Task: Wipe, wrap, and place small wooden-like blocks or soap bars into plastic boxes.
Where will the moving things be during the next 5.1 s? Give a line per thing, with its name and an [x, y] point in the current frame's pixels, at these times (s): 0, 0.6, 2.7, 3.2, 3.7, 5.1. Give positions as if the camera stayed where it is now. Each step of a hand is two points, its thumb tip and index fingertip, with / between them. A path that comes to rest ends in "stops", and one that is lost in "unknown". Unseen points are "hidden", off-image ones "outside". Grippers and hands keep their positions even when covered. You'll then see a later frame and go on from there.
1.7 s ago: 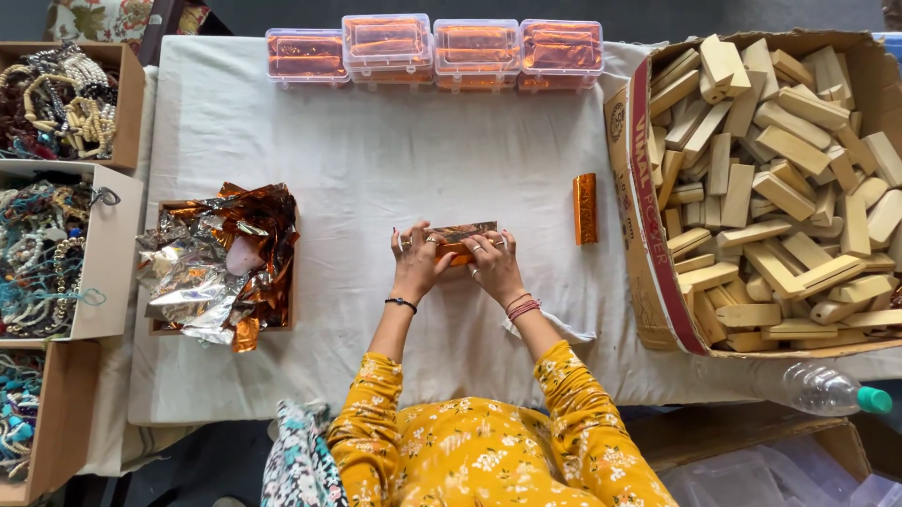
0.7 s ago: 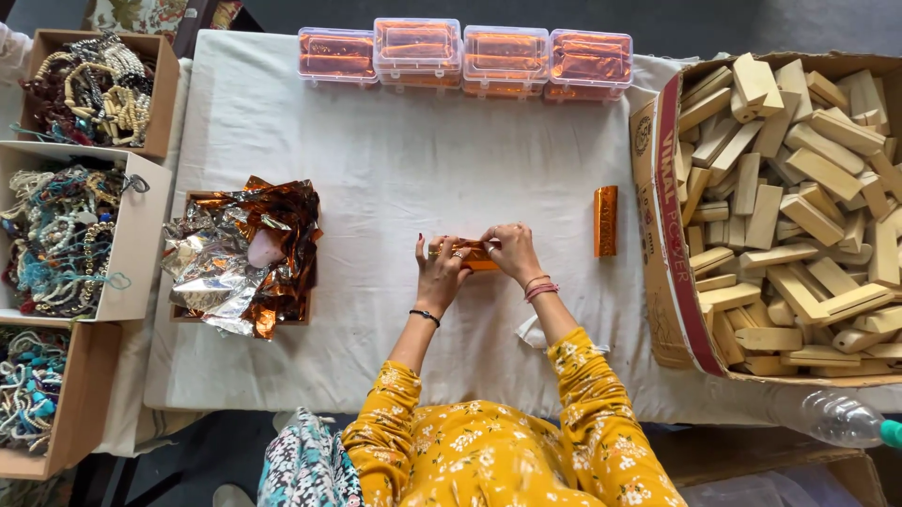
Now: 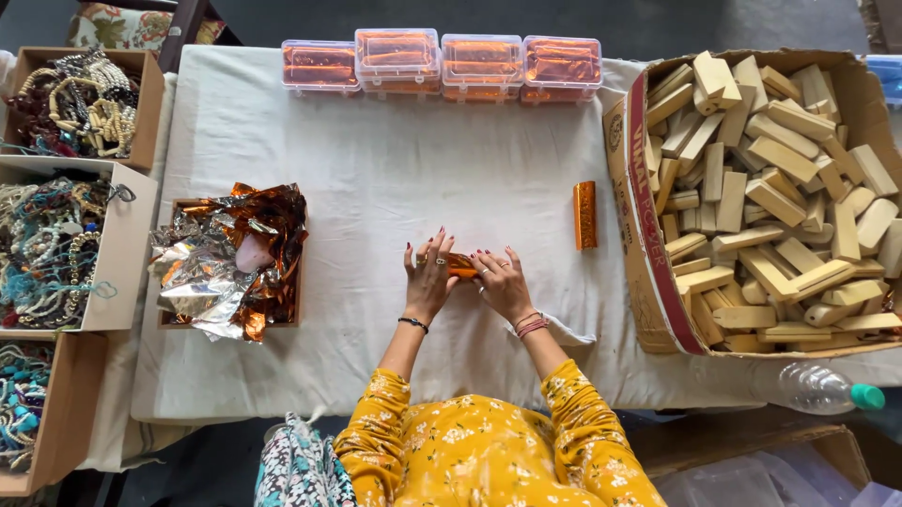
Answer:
copper foil-wrapped block: [459, 265] [467, 288] [475, 288] stops
left hand: [457, 278]/[448, 242] [463, 301]/[460, 274] [464, 309]/[460, 287] stops
right hand: [477, 279]/[473, 257] [483, 301]/[480, 280] unknown

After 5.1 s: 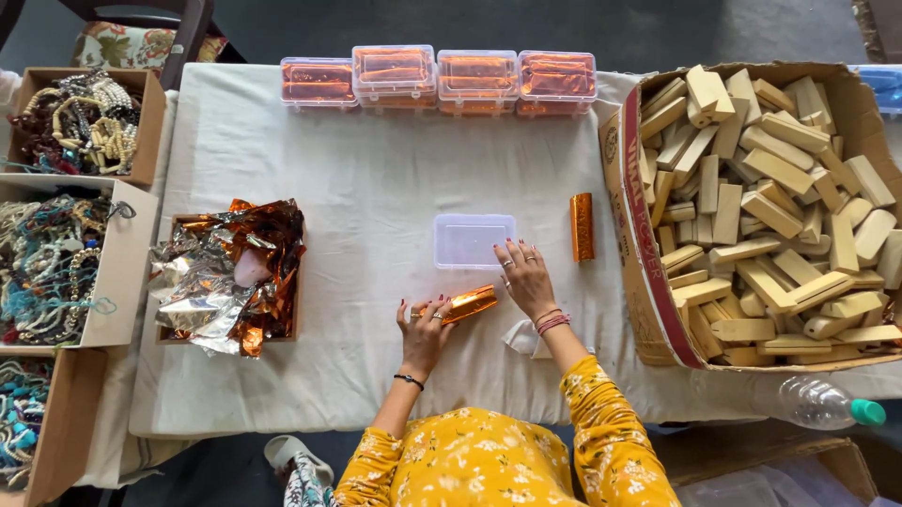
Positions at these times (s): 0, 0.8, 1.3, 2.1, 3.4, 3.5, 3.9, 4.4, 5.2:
copper foil-wrapped block: [464, 304] [474, 310] [491, 312] [478, 267] [474, 264] [473, 264] [471, 264] [473, 257] [473, 257]
clear plastic box with hinged lid: [474, 241] [471, 265] [470, 276] stops
left hand: [453, 326]/[449, 304] [461, 330]/[457, 306] [474, 334]/[472, 310] [467, 270]/[467, 264] [457, 271]/[465, 254] [457, 270]/[464, 256] [446, 253]/[417, 230] [448, 269]/[444, 258] [447, 272]/[444, 260]
right hand: [504, 277]/[497, 245] [505, 268]/[503, 263] [511, 251]/[507, 247] [513, 249]/[507, 246] [511, 247]/[506, 245] [511, 247]/[505, 245] [510, 260]/[505, 257] [597, 230]/[602, 231] [577, 225]/[587, 225]

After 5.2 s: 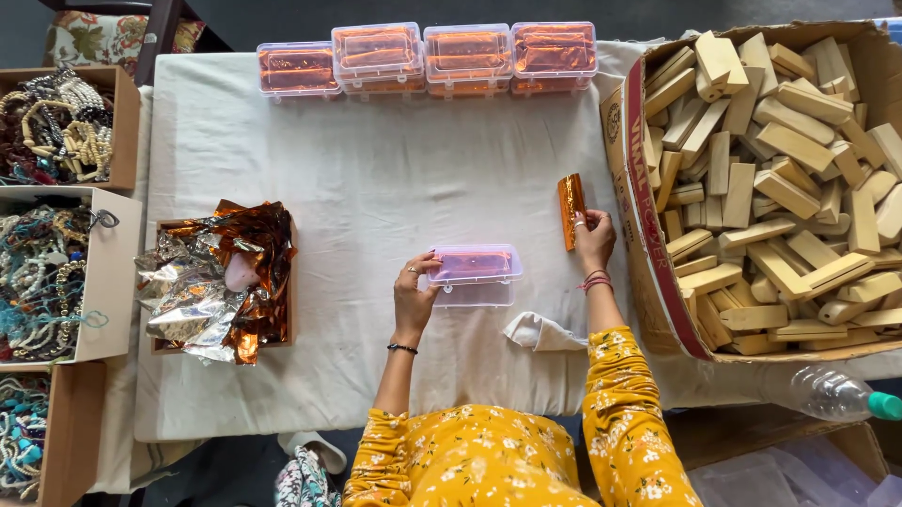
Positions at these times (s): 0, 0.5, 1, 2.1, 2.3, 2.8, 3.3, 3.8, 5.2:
copper foil-wrapped block: [572, 211] [572, 214] [574, 213] [561, 248] [539, 281] [475, 355] [469, 363] [465, 366] [473, 374]
clear plastic box with hinged lid: [474, 276] [474, 276] [474, 277] [460, 259] stops
left hand: [443, 275]/[439, 263] [444, 276]/[439, 264] [444, 277]/[438, 264] [457, 289]/[448, 259] [489, 322]/[473, 296] [467, 354]/[465, 344] [455, 373]/[446, 356] [455, 378]/[439, 356] [462, 352]/[464, 344]
right hand: [578, 214]/[588, 213] [577, 218]/[583, 213] [580, 216]/[590, 209] [561, 251]/[573, 244] [543, 283]/[551, 269] [497, 360]/[488, 334] [489, 363]/[485, 331] [480, 366]/[481, 344] [486, 362]/[482, 350]

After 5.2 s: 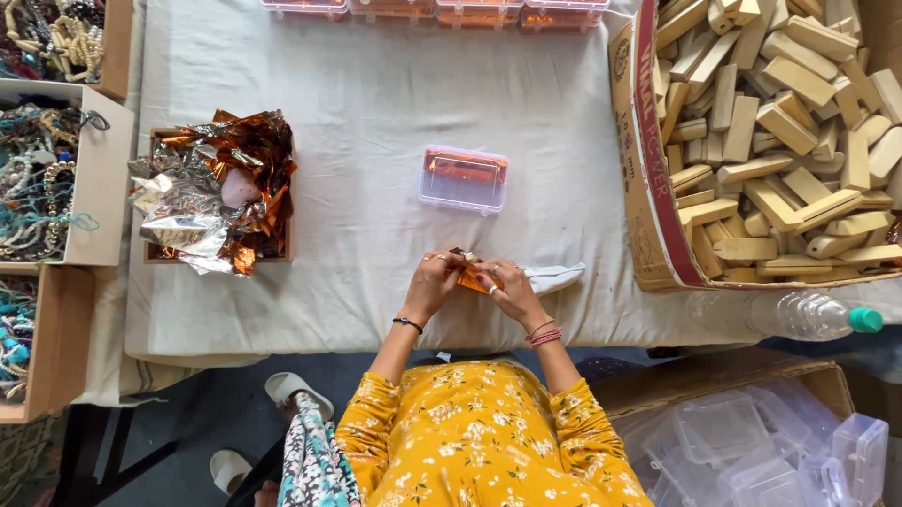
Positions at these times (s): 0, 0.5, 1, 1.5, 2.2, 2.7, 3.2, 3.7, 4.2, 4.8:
left hand: [458, 270]/[460, 262] [454, 266]/[449, 262] [437, 271]/[434, 270] [459, 290]/[466, 275] [455, 295]/[467, 275] [454, 295]/[462, 277] stops
right hand: [482, 278]/[478, 268] [493, 273]/[493, 268] [493, 279]/[491, 274] [491, 282]/[490, 276] [487, 260]/[488, 257] [483, 270]/[482, 265] [477, 291]/[481, 280] [486, 281]/[485, 269] [490, 262]/[495, 254] [483, 265]/[480, 261]

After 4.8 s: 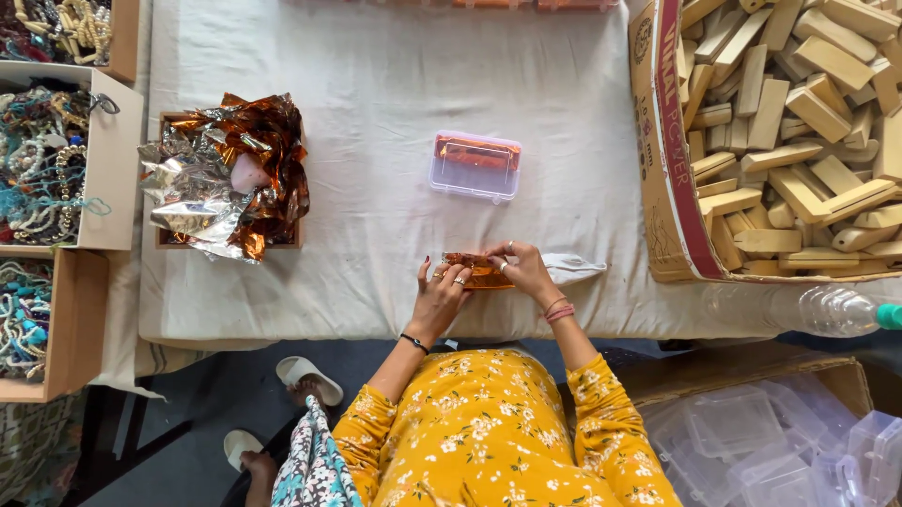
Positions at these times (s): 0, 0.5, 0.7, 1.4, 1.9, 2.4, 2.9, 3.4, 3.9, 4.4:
copper foil-wrapped block: [479, 270] [470, 278] [467, 279] [477, 271] [476, 266] [469, 243] [482, 170] [482, 176] [475, 177] [474, 189]
clear plastic box with hinged lid: [475, 166] [475, 166] [475, 166] [475, 166] [475, 166] [478, 161] [478, 143] [481, 140] [479, 157] [477, 173]
left hand: [468, 293]/[468, 271] [470, 291]/[460, 271] [464, 286]/[446, 259] [469, 283]/[469, 269] [470, 275]/[469, 259] [457, 256]/[454, 240] [470, 179]/[468, 168] [473, 177]/[469, 165] [434, 178]/[416, 165] [447, 200]/[434, 195]
right hand: [493, 258]/[490, 254] [489, 296]/[490, 283] [490, 301]/[488, 288] [492, 285]/[490, 276] [492, 278]/[489, 266] [504, 204]/[502, 187] [521, 136]/[518, 127] [519, 141]/[517, 130] [499, 204]/[498, 194] [504, 221]/[505, 200]

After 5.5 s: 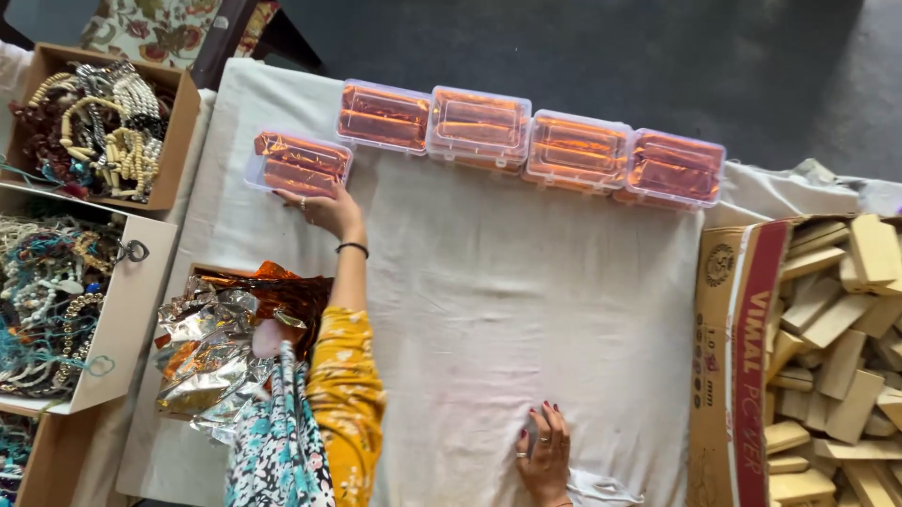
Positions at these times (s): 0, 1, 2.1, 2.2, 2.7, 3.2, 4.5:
copper foil-wrapped block: [303, 154] [275, 91] [290, 114] stops
copper foil-wrapped block: [297, 179] [269, 117] [287, 137] stops
clear plastic box with hinged lid: [299, 166] [271, 104] [287, 124] stops
left hand: [334, 181]/[276, 193] [310, 131]/[250, 133] [367, 154]/[326, 127] [367, 153]/[320, 126] [393, 227]/[346, 202] [457, 380]/[435, 348] [453, 436]/[436, 406]
right hand: [528, 434]/[538, 411] [531, 441]/[537, 418] [525, 441]/[533, 417] [525, 442]/[533, 419] [523, 440]/[532, 417] [541, 449]/[552, 430] [762, 390]/[803, 384]

